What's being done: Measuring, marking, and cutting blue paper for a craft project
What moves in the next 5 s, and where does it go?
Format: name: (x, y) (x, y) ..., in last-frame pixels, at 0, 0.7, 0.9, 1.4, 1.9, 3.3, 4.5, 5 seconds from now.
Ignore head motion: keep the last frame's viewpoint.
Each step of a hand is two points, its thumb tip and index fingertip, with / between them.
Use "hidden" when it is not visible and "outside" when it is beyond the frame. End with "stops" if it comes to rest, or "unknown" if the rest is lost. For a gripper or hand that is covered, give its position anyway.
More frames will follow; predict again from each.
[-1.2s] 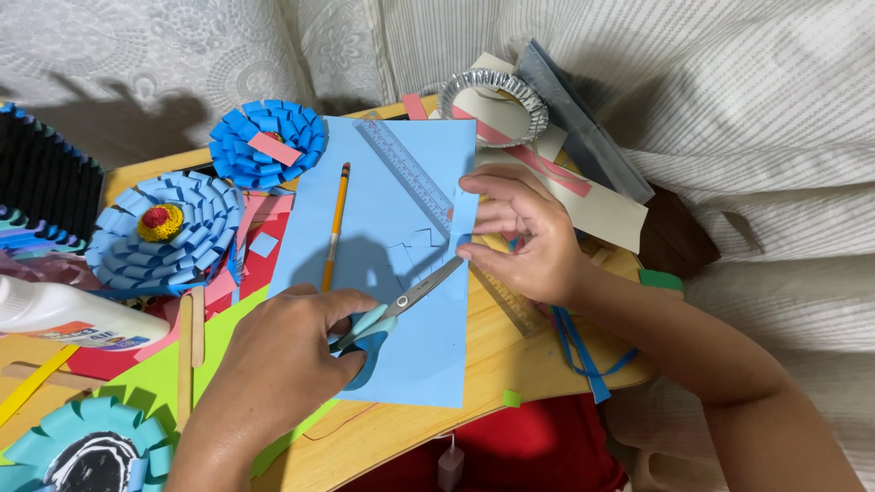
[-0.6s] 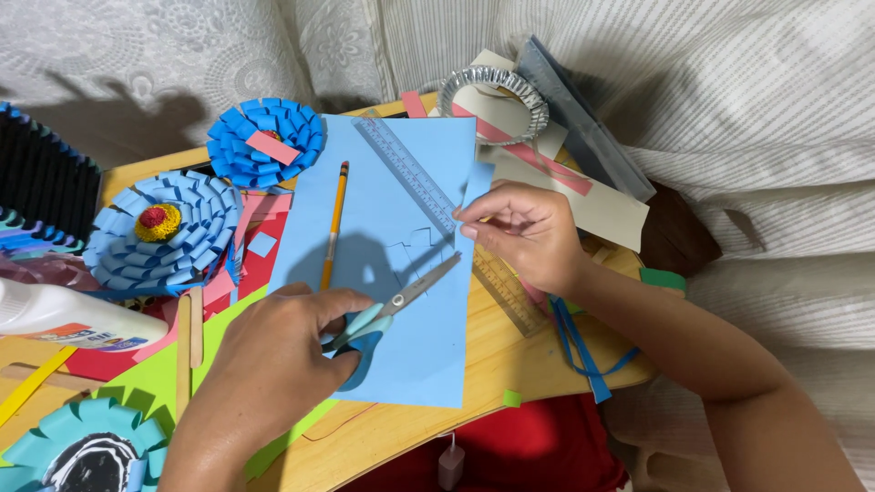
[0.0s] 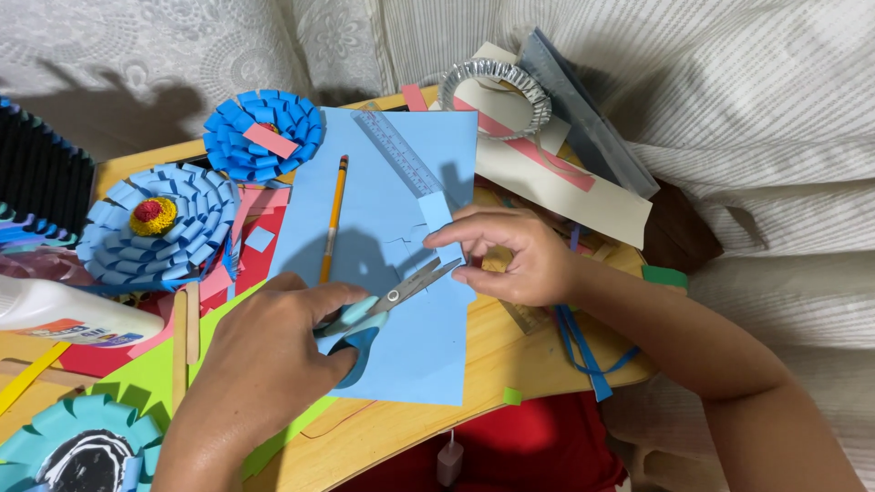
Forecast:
teal-handled scissors: (386, 302) (390, 307) (390, 308) (390, 307) (392, 308) (391, 309) (367, 243) (381, 221)
light blue paper strip: (444, 239) (442, 265) (442, 266) (442, 265) (442, 267) (443, 267) (448, 294) (448, 294)
left hand: (344, 355)/(371, 301) (348, 358)/(377, 304) (348, 358)/(375, 304) (347, 359)/(376, 307) (348, 361)/(376, 303) (340, 358)/(378, 312) (356, 290)/(345, 268) (354, 258)/(356, 231)
right hand: (451, 270)/(431, 241) (450, 287)/(423, 262) (449, 288)/(422, 264) (449, 290)/(424, 262) (451, 290)/(425, 263) (451, 291)/(425, 261) (455, 239)/(447, 238) (463, 230)/(445, 225)

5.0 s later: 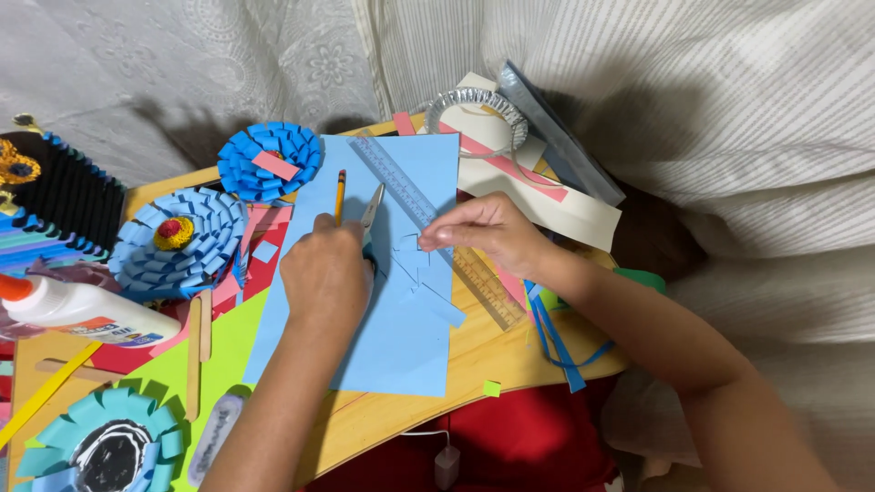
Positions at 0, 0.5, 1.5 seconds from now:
teal-handled scissors: (366, 228) (385, 205) (385, 205)
left hand: (347, 265)/(349, 241) (404, 240)/(407, 221) (393, 244)/(393, 247)
right hand: (440, 235)/(425, 232) (462, 221)/(406, 222) (471, 214)/(400, 239)

